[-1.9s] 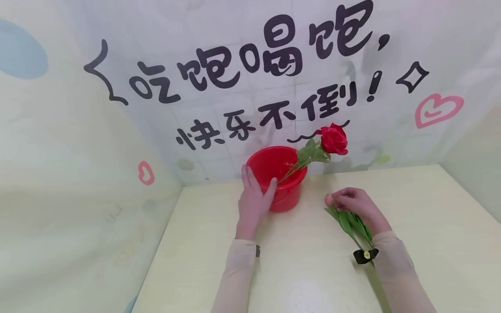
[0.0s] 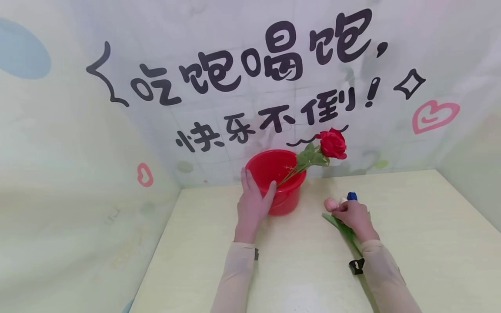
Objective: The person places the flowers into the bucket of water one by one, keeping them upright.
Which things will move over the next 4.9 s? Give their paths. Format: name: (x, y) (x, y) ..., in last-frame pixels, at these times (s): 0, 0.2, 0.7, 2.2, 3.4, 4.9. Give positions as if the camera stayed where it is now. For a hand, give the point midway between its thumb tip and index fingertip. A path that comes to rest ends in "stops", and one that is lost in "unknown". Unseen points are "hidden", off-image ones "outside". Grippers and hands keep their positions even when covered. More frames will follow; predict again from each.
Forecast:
pink tulip: (345, 230) (345, 230) (346, 230) (342, 223) (342, 211) (356, 179)
right hand: (327, 214) (328, 214) (328, 213) (327, 202) (331, 184) (372, 158)

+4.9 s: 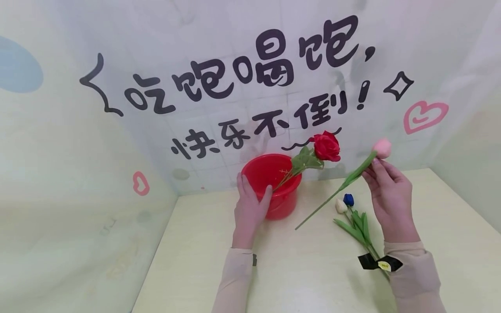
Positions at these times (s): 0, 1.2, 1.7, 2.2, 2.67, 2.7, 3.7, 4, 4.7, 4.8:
pink tulip: (349, 180) (357, 165) (348, 165) (338, 168) (332, 170) (332, 170) (314, 175) (311, 176) (302, 178) (302, 179)
right hand: (364, 159) (381, 158) (369, 157) (358, 160) (353, 160) (352, 160) (332, 166) (328, 168) (315, 173) (315, 173)

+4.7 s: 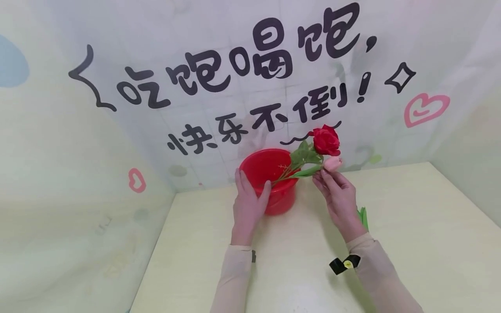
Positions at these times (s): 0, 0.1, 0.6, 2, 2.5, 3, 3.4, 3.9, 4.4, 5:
right hand: (315, 168) (314, 169) (310, 172) (309, 177) (324, 178) (330, 185) (337, 196) (342, 206) (339, 209) (337, 214)

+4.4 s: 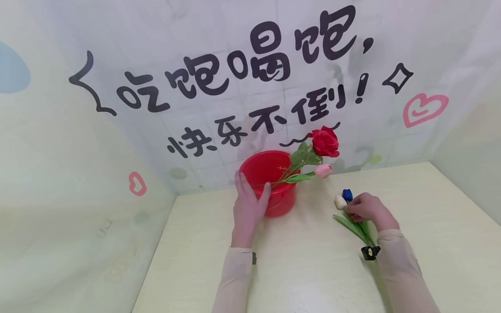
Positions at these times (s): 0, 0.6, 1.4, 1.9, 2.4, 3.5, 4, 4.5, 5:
white tulip: (357, 230) (357, 230) (357, 230) (353, 227) (353, 219) (351, 161) (347, 161) (335, 164) (323, 170)
right hand: (339, 210) (337, 215) (338, 215) (335, 209) (336, 188) (372, 151) (373, 152) (360, 156) (344, 158)

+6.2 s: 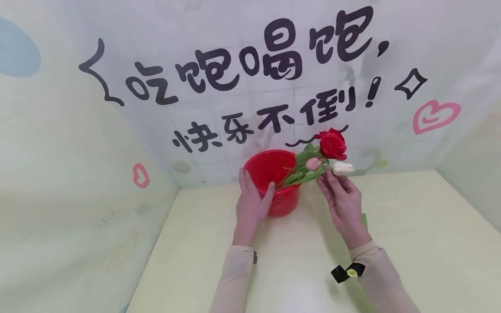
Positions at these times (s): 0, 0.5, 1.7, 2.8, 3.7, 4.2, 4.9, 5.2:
white tulip: (307, 177) (303, 178) (296, 179) stops
blue tulip: (365, 222) (365, 222) (365, 222) (365, 222) (357, 230) (357, 229) (356, 220) (353, 219)
right hand: (322, 170) (316, 174) (307, 175) (345, 205) (340, 214) (340, 212) (341, 200) (338, 196)

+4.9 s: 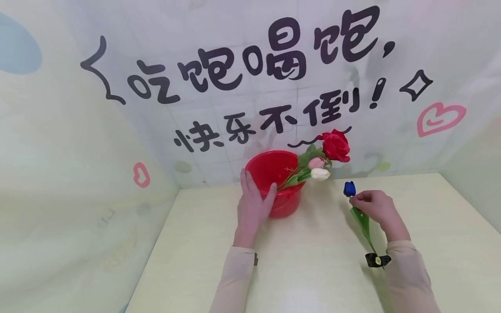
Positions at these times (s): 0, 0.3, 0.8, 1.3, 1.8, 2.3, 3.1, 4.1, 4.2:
blue tulip: (363, 225) (361, 224) (359, 221) (355, 213) (343, 204) (346, 190) (366, 174) (343, 173) (337, 175)
right hand: (344, 202) (340, 197) (344, 187) (350, 178) (352, 171) (366, 163) (399, 163) (372, 166) (364, 167)

